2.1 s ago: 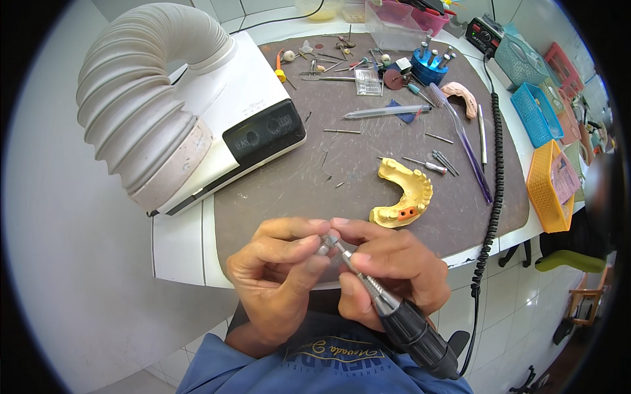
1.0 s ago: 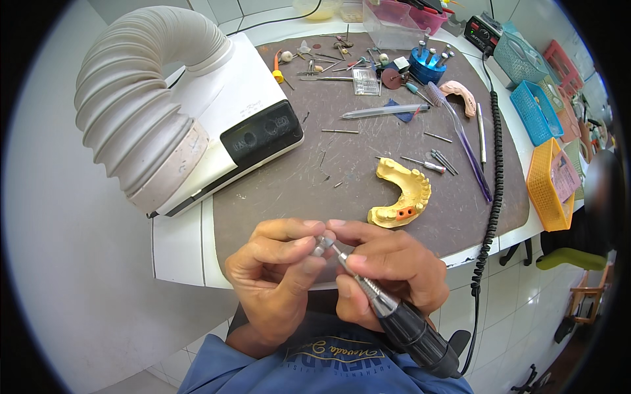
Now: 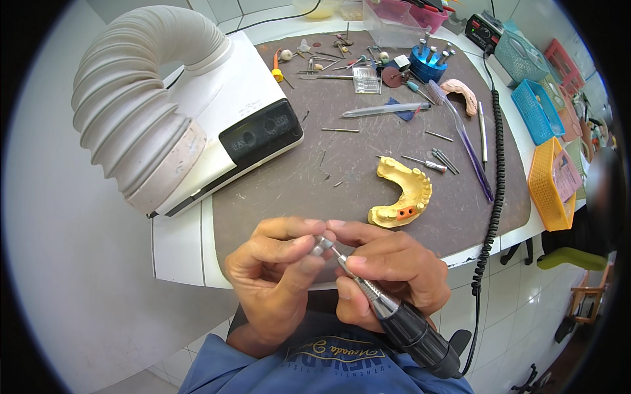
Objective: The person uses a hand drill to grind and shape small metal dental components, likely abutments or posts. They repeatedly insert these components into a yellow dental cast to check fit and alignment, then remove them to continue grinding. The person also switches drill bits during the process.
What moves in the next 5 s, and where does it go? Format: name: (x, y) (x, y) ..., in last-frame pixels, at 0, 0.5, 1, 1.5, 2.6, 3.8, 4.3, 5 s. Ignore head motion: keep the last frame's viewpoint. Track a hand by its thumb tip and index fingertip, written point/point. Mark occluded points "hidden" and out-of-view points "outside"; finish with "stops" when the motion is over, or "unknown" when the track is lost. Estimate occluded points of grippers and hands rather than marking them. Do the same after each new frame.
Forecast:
left hand: (314, 262)/(301, 250) (314, 264)/(301, 252) (313, 264)/(299, 250) (313, 264)/(302, 248) (317, 267)/(307, 245) (311, 261)/(299, 245) (303, 248)/(295, 233) (312, 256)/(299, 244)
right hand: (324, 284)/(345, 264) (324, 282)/(345, 261) (322, 287)/(346, 260) (322, 285)/(346, 263) (324, 284)/(345, 265) (327, 281)/(351, 259) (334, 282)/(356, 256) (332, 288)/(347, 265)

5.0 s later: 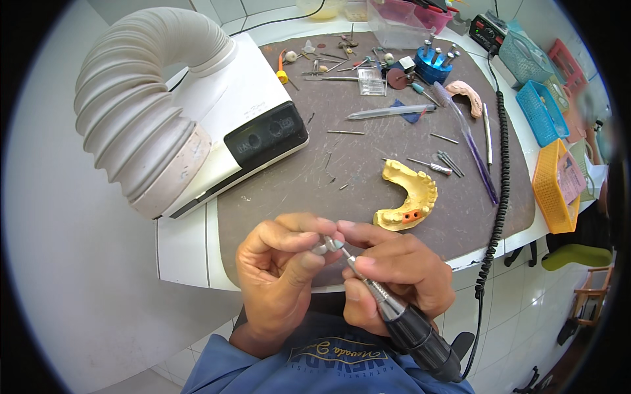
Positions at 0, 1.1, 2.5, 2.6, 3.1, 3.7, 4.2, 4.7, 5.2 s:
black and silver rotary hand drill: (407, 324) (520, 305) (486, 253) (479, 254) (479, 250) (481, 247) (482, 248) (484, 247) (493, 252)
small metal dental component: (324, 245) (290, 208) stops
grinding bit with gray-green stone tip: (343, 249) (525, 383) hidden hidden (380, 129) stops
left hand: (316, 258)/(303, 246) (297, 224)/(291, 204) (488, 293)/(491, 267) (481, 295)/(486, 266) (478, 293)/(482, 264) (477, 292)/(483, 261) (479, 292)/(485, 263) (482, 292)/(488, 263) (488, 299)/(497, 268)
right hand: (335, 290)/(351, 267) (527, 334)/(522, 285) (460, 97)/(452, 119) (445, 132)/(443, 124) (495, 139)/(484, 130) (502, 149)/(491, 141) (496, 158)/(486, 149) (499, 163)/(494, 155) (491, 263)/(485, 249)

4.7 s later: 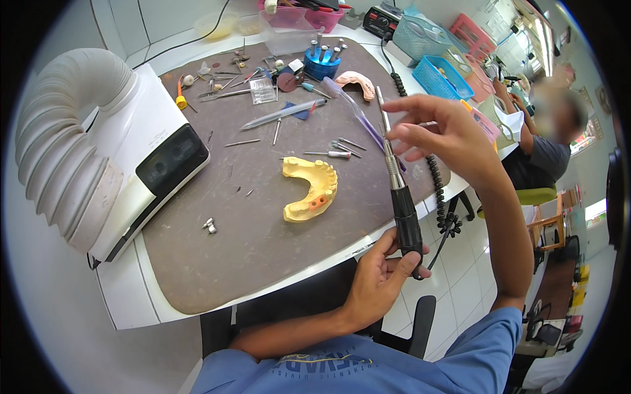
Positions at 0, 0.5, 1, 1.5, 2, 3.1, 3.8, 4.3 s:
black and silver rotary hand drill: (405, 215) (415, 216) (470, 289) (428, 306) (412, 272) (342, 282) (342, 316) (338, 316)
small metal dental component: (209, 226) (209, 226) (209, 226) (205, 228) (202, 230) (243, 238) (247, 247) (247, 246)
slender metal drill bit: (385, 131) (399, 132) (532, 350) (368, 379) (321, 276) (260, 191) (264, 248) (262, 254)
left hand: (417, 254)/(415, 228) (427, 259)/(426, 229) (434, 283)/(464, 260) (260, 257)/(251, 223) (214, 235)/(207, 224) (244, 254)/(237, 217) (233, 254)/(238, 228) (235, 255)/(237, 229)
right hand: (395, 134)/(390, 129) (415, 225)/(406, 215) (525, 296)/(423, 351) (416, 362)/(390, 357) (368, 298)/(345, 270) (262, 253)/(275, 220) (272, 287)/(295, 264) (269, 287)/(288, 265)

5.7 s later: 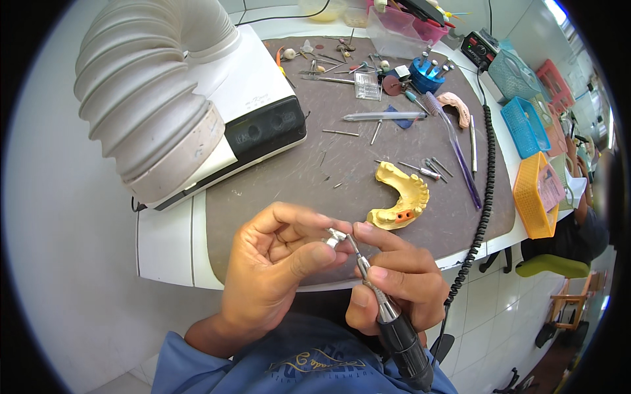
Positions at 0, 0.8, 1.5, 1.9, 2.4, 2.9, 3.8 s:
black and silver rotary hand drill: (396, 334) (389, 337) (381, 335) (378, 336) (380, 335) (382, 335) (373, 335)
left hand: (326, 252)/(322, 221) (326, 256)/(319, 229) (328, 255)/(311, 231) (323, 248)/(311, 230) (322, 244)/(313, 226) (319, 246)/(318, 224) (321, 244)/(315, 228)
right hand: (341, 285)/(372, 270) (336, 285)/(364, 267) (326, 288)/(358, 269) (322, 290)/(354, 269) (326, 286)/(355, 269) (327, 283)/(359, 265) (325, 279)/(352, 264)

